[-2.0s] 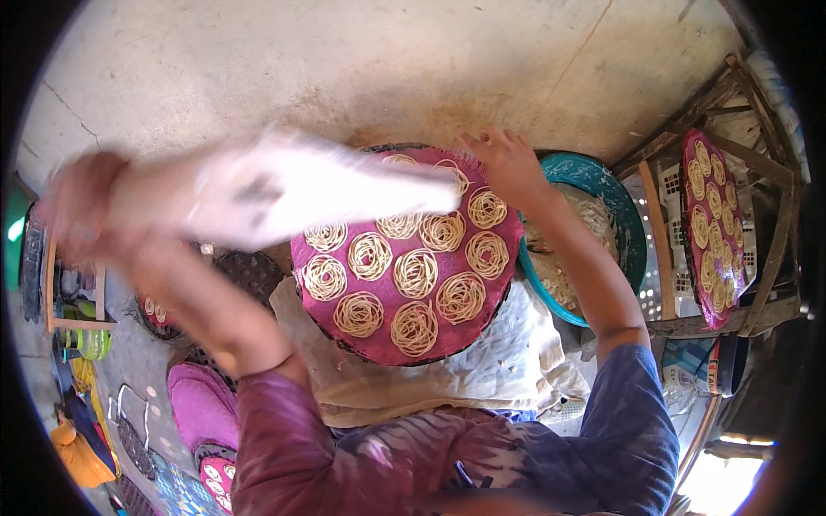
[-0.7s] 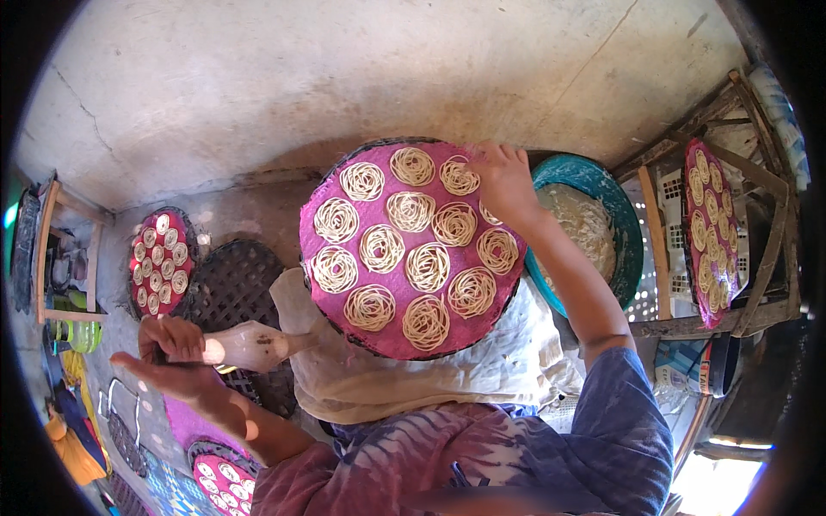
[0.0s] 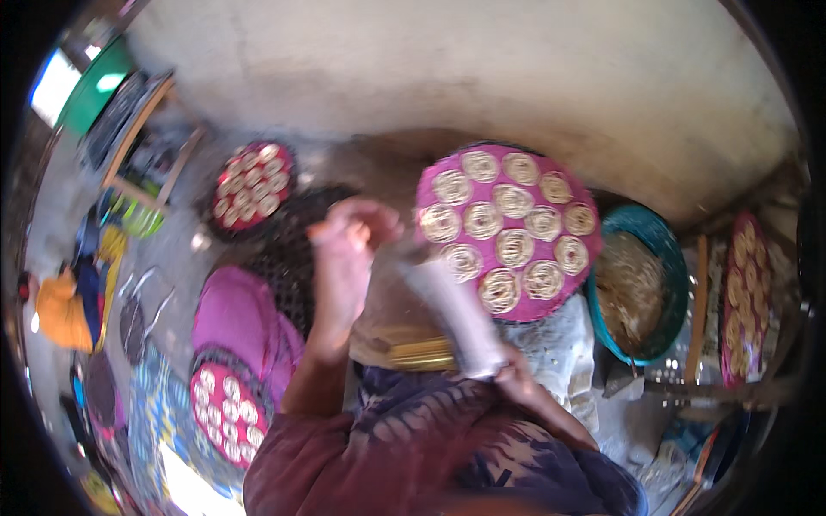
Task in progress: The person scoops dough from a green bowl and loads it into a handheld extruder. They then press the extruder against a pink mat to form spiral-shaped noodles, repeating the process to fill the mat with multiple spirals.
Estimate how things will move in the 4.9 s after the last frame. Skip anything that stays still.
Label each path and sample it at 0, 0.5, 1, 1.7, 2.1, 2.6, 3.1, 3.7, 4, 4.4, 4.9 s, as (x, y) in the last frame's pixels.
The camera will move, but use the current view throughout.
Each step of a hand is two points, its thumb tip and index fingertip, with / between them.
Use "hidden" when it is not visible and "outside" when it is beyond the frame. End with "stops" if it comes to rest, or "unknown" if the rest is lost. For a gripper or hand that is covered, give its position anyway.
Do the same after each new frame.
light wooden extruder plunger: (458, 316) (734, 310) (746, 347) (748, 361) (738, 350) (698, 290) (513, 375) (691, 345) (627, 272) (450, 327) (466, 343)
dark-handled extruder body with brass barrel: (443, 346) (706, 315) (730, 340) (727, 359) (719, 347) (667, 312) (482, 339) (482, 286) (547, 252) (335, 196) (421, 222)
round pink mat: (237, 316) (237, 317) (265, 297) (500, 213) (514, 228) stops
left hand: (316, 226)/(363, 212) (272, 333)/(257, 335) (260, 259)/(251, 253) (504, 280)/(534, 268) (493, 290)/(522, 277) (521, 314)/(535, 258) (528, 380)/(545, 366) (482, 284)/(493, 271) (554, 276)/(564, 217) (373, 230)/(372, 218) (433, 244)/(430, 248)
right hand: (500, 370)/(477, 350) (704, 337)/(671, 310) (710, 372)/(687, 337) (703, 395)/(696, 343) (700, 381)/(690, 331) (665, 353)/(628, 342) (560, 326)/(541, 272) (728, 278)/(747, 250) (711, 302)/(706, 287) (617, 374)/(587, 349) (569, 357)/(565, 347)

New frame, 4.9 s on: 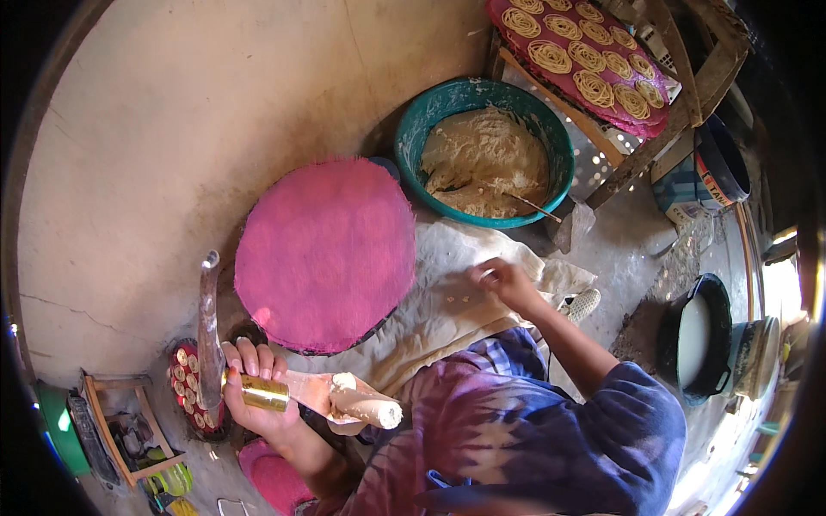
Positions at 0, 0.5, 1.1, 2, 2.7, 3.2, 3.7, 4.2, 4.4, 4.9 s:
light wooden extruder plunger: (333, 396) (332, 396) (348, 383) (266, 400) hidden hidden (208, 351) (194, 386) (196, 392) (213, 423)
dark-handled extruder body with brass barrel: (213, 368) (210, 362) (239, 345) (141, 355) (190, 383) (229, 328) (296, 267) (255, 298) (250, 305) (192, 304)
dough-covered scooping spatula: (527, 204) (527, 204) (508, 193) (374, 377) (493, 191) (508, 199) (328, 261) (276, 307) (286, 319) (272, 280)
left hand: (231, 372)/(238, 371) (230, 373)/(235, 370) (255, 349)/(262, 325) (145, 355)/(163, 341) (206, 370)/(167, 358) (240, 327)/(200, 305) (285, 269)/(268, 271) (243, 301)/(230, 299) (241, 303)/(226, 301) (203, 290)/(190, 285)
right hand: (485, 274)/(476, 269) (463, 302)/(458, 297) (526, 200)/(529, 198) (439, 325)/(408, 328) (512, 199)/(514, 198) (544, 199)/(538, 200) (410, 244)/(369, 232) (364, 275)/(316, 266) (378, 283)/(339, 273) (360, 301)/(338, 282)

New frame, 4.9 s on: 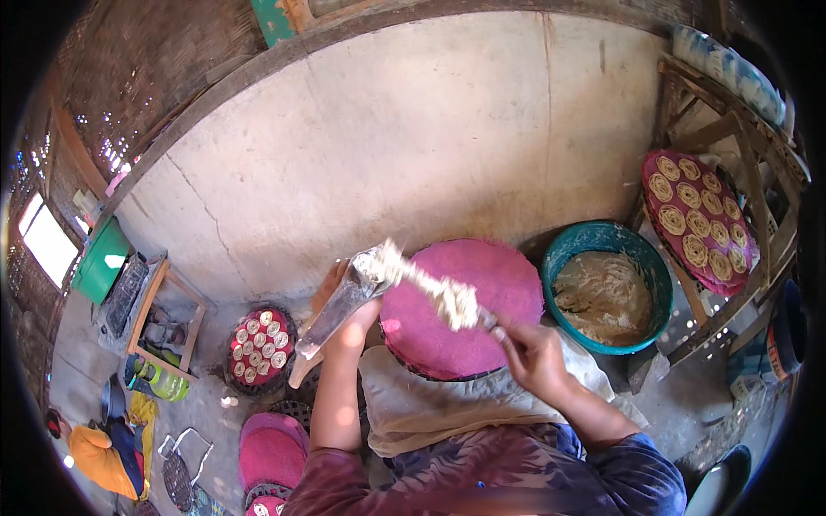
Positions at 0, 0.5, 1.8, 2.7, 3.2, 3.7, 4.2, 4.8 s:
light wooden extruder plunger: (306, 364) (317, 332) (356, 363) (503, 337) (556, 261) (494, 284) (478, 284) (490, 298)
dark-handled extruder body with brass barrel: (361, 277) (418, 311) (306, 303) (451, 379) (473, 338) (474, 320) (463, 318) (476, 325)
dough-covered scooping spatula: (445, 294) (454, 316) (598, 309) (605, 337) stops
left hand: (377, 275)/(369, 265) (406, 303)/(397, 294) (342, 310)/(339, 292) (481, 397)/(491, 361) (442, 338)/(477, 277) (393, 252)/(418, 233) (371, 254)/(388, 241) (392, 258)/(404, 253)
right hand: (493, 340)/(487, 319) (509, 323)/(478, 305) (601, 322)/(607, 308) (509, 409)/(513, 306) (593, 337)/(526, 376) (528, 285)/(526, 335) (510, 284)/(522, 327) (537, 292)/(525, 331)

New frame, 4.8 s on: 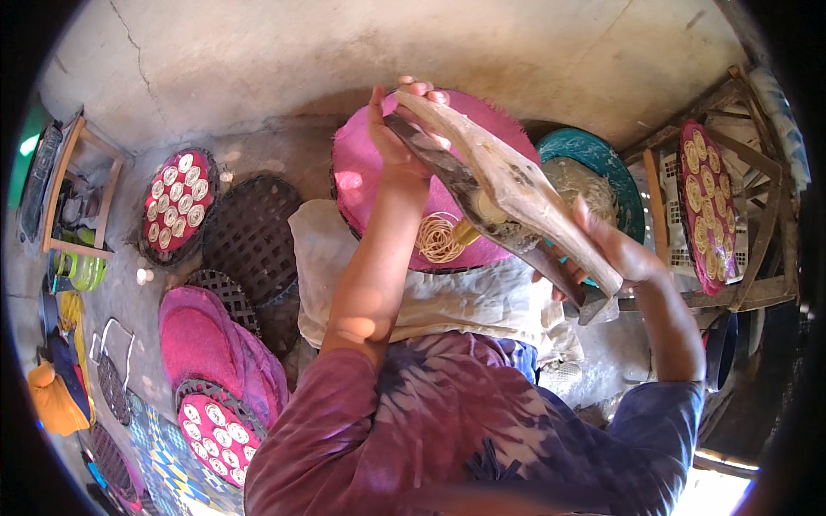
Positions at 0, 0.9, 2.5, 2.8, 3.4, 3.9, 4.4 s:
light wooden extruder plunger: (508, 181) (399, 257) (376, 321) (377, 321) (556, 156) (535, 168) (541, 179)
dark-handled extruder body with brass barrel: (480, 210) hidden (310, 308) (310, 309) (489, 195) (504, 191) (512, 202)
left hand: (376, 89)/(399, 84) (161, 134)/(181, 171) (263, 300)/(350, 326) (261, 305)/(347, 332) (345, 12)/(447, 6) (400, 69)/(437, 69) (402, 60)/(444, 67)
right hand: (577, 198)/(530, 233) (474, 225)/(466, 208) (483, 238)/(484, 230) (473, 251)/(473, 244) (607, 202)/(531, 243) (588, 193)/(563, 247) (602, 210)/(569, 243)

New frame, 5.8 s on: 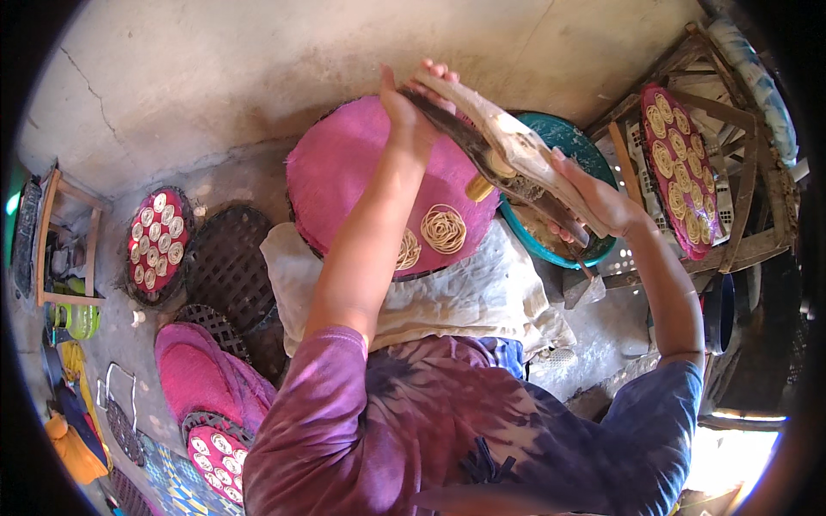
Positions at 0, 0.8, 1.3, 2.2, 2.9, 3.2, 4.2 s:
light wooden extruder plunger: (516, 144) (519, 149) (514, 147) (490, 107) (501, 108) (521, 102) (576, 112)
dark-handled extruder body with brass barrel: (494, 172) (500, 171) (501, 177) (478, 128) (488, 130) (502, 121) (548, 120)
left hand: (369, 62)/(420, 60) (387, 63)/(424, 66) (387, 73)/(403, 79) (370, 46)/(406, 43) (375, 46)/(407, 46) (422, 46)/(455, 69) (437, 150)/(440, 134)
right hand: (555, 154)/(530, 193) (563, 158)/(544, 194) (540, 161)/(494, 178) (523, 112)/(520, 156) (540, 110)/(548, 162) (558, 116)/(550, 159) (608, 148)/(573, 169)

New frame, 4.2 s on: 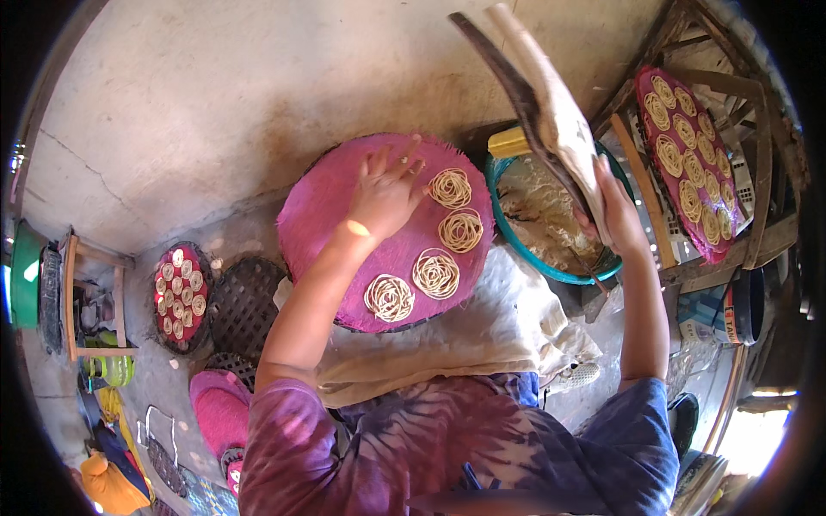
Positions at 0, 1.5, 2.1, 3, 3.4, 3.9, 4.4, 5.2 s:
light wooden extruder plunger: (563, 123) (670, 220) (665, 225) (341, 233) (331, 230) (339, 225) (362, 204) (391, 189)
dark-handled extruder body with brass barrel: (533, 137) (630, 235) (625, 237) (336, 264) (334, 262) (341, 256) (351, 238) (374, 221)
left hand: (424, 187)/(426, 168) (419, 249)/(414, 245) (411, 262)/(408, 258) (207, 198)/(232, 206) (202, 212)/(218, 223) (204, 198)/(224, 212) (316, 218)/(352, 223) (335, 301)/(321, 266)
right hand: (604, 158)/(569, 186) (658, 277)/(596, 277) (652, 279)/(595, 280) (385, 223)/(407, 271) (363, 213)/(415, 255) (388, 210)/(422, 243) (404, 203)/(426, 242) (435, 202)/(441, 229)

